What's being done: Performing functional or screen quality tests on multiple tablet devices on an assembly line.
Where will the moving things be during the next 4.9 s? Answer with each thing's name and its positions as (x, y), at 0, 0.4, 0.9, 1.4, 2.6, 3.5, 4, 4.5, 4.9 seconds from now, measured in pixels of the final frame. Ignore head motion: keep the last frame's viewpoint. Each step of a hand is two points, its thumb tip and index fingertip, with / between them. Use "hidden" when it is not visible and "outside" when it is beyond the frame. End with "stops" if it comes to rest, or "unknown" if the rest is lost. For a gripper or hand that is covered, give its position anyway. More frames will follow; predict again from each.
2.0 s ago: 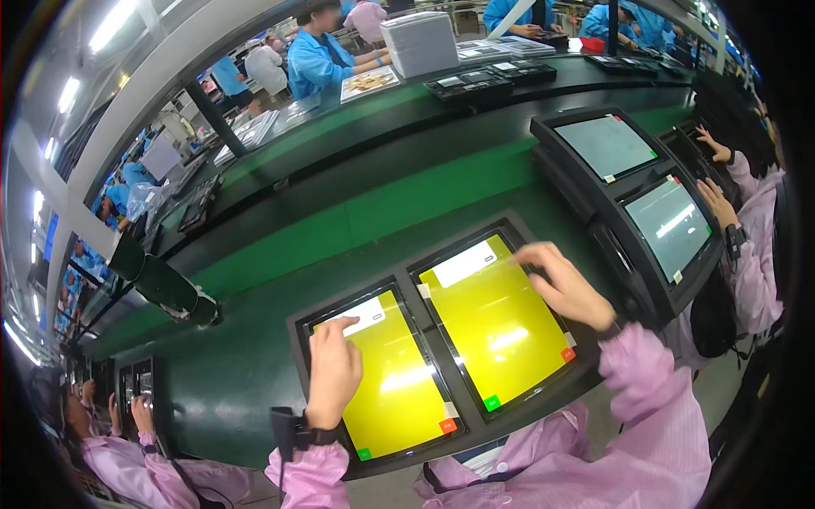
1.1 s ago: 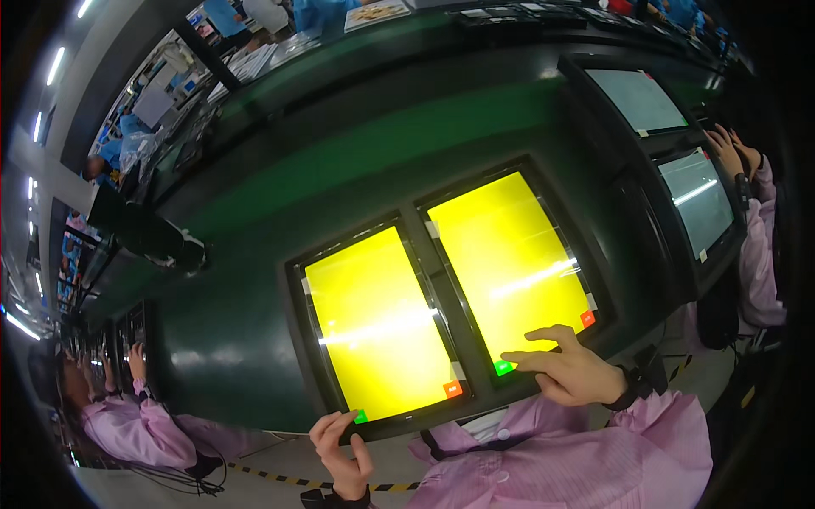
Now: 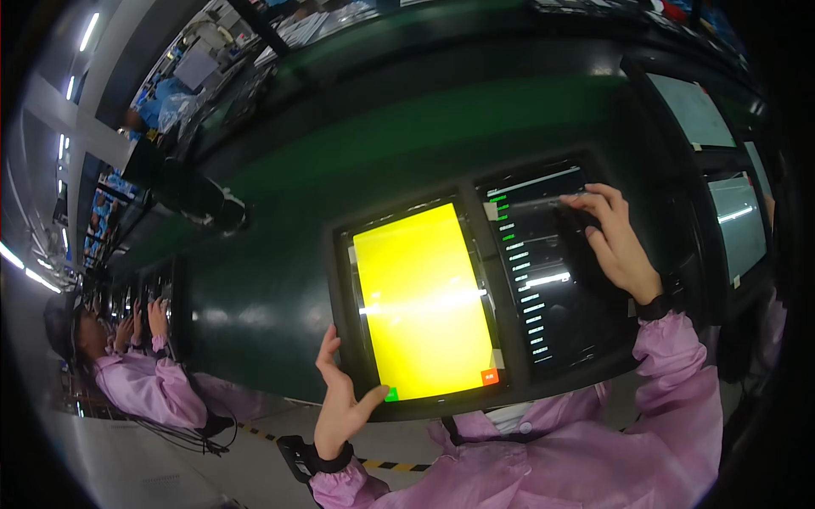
left hand: (385, 386)/(334, 336) (350, 337)/(316, 302) (344, 314)/(329, 278) (331, 374)/(307, 360) (327, 364)/(313, 353) (328, 361)/(314, 349) (323, 355)/(310, 347) (320, 360)/(309, 352) (313, 358)/(306, 352)
right hand: (595, 234)/(573, 200) (584, 243)/(564, 211) (583, 234)/(568, 202) (719, 329)/(724, 304) (687, 107)/(672, 86) (737, 238)/(731, 213) (775, 271)/(777, 254) (751, 171)/(743, 146) (759, 254)/(758, 221)

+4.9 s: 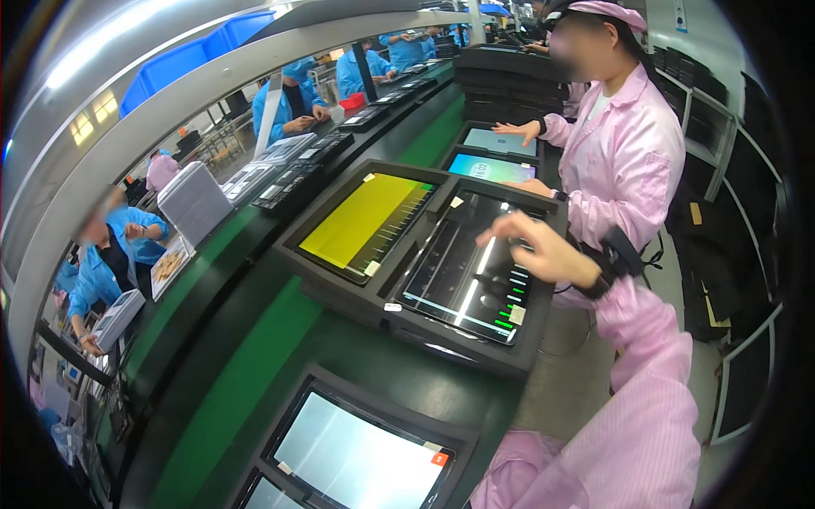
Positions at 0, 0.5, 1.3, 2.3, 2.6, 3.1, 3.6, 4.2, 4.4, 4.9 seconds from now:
right hand: (517, 252)/(488, 239) (535, 280)/(503, 262) (439, 308)/(399, 308) outside outside (387, 453)/(352, 447) (375, 447)/(342, 443) (324, 449)/(298, 445) (316, 452)/(292, 450) (316, 454)/(298, 449)

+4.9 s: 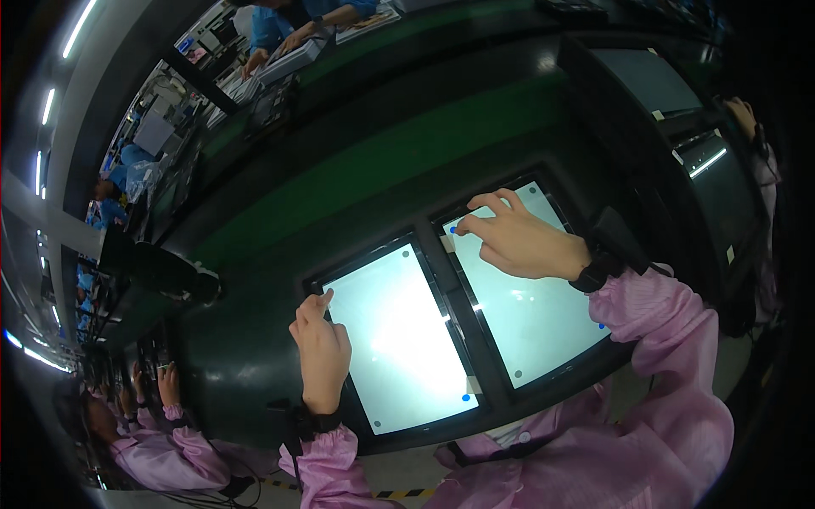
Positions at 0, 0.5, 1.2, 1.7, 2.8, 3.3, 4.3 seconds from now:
left hand: (329, 328)/(322, 300) (409, 408)/(406, 382) (455, 439)/(450, 412) (365, 316)/(358, 279) (374, 410)/(374, 375) (374, 449)/(367, 426) (377, 333)/(375, 298)
right hand: (486, 247)/(468, 231) (570, 303)/(548, 282) (622, 350)/(600, 320) (574, 221)/(552, 189) (550, 361)/(527, 337) (551, 389)/(517, 366) (592, 328)/(587, 299)

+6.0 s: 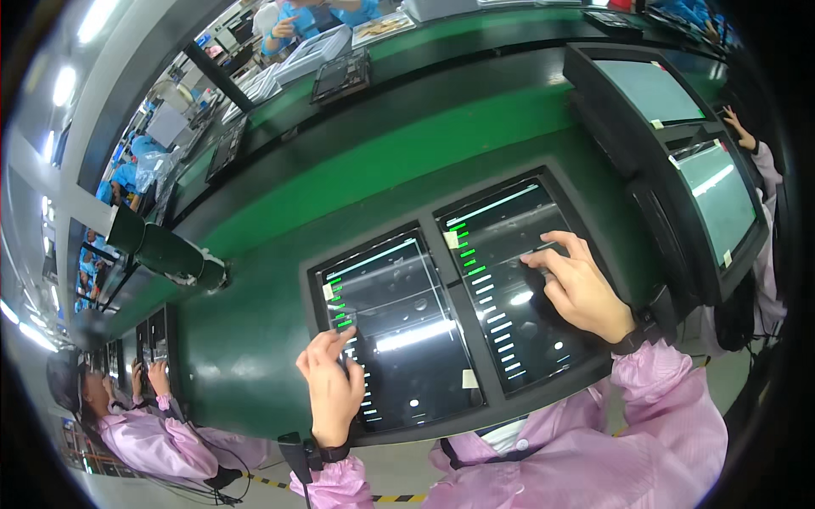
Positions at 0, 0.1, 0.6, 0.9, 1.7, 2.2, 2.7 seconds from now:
left hand: (345, 361)/(333, 334) (333, 357)/(319, 326) (392, 283)/(389, 249) (330, 313)/(324, 285) (372, 444)/(355, 415) (443, 449)/(436, 410) (400, 290)/(396, 254)
right hand: (554, 276)/(536, 255) (556, 262)/(541, 235) (486, 248)/(465, 221) (549, 215)/(537, 190) (608, 341)/(599, 308) (565, 402)/(551, 369) (483, 251)/(469, 224)

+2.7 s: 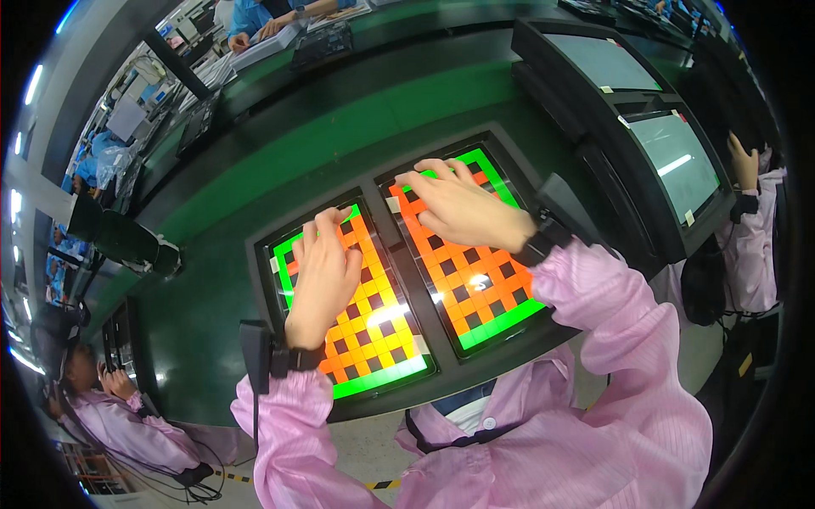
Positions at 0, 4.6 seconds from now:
left hand: (347, 256)/(340, 219) (289, 323)/(279, 296)

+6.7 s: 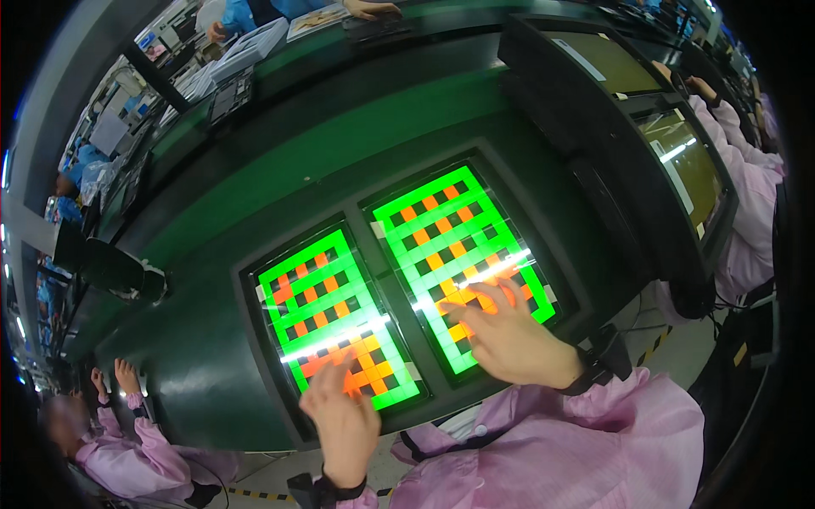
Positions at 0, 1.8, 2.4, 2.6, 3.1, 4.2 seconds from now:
left hand: (356, 399)/(346, 363) (299, 330)/(295, 289) (325, 350)/(322, 316) (307, 303)/(304, 265) (370, 423)/(371, 382) (367, 410)/(374, 378)
right hand: (479, 340)/(462, 312) (493, 338)/(471, 304) (476, 253)/(455, 221) (537, 358)/(512, 329) (485, 219)/(460, 189) (504, 375)/(477, 344)

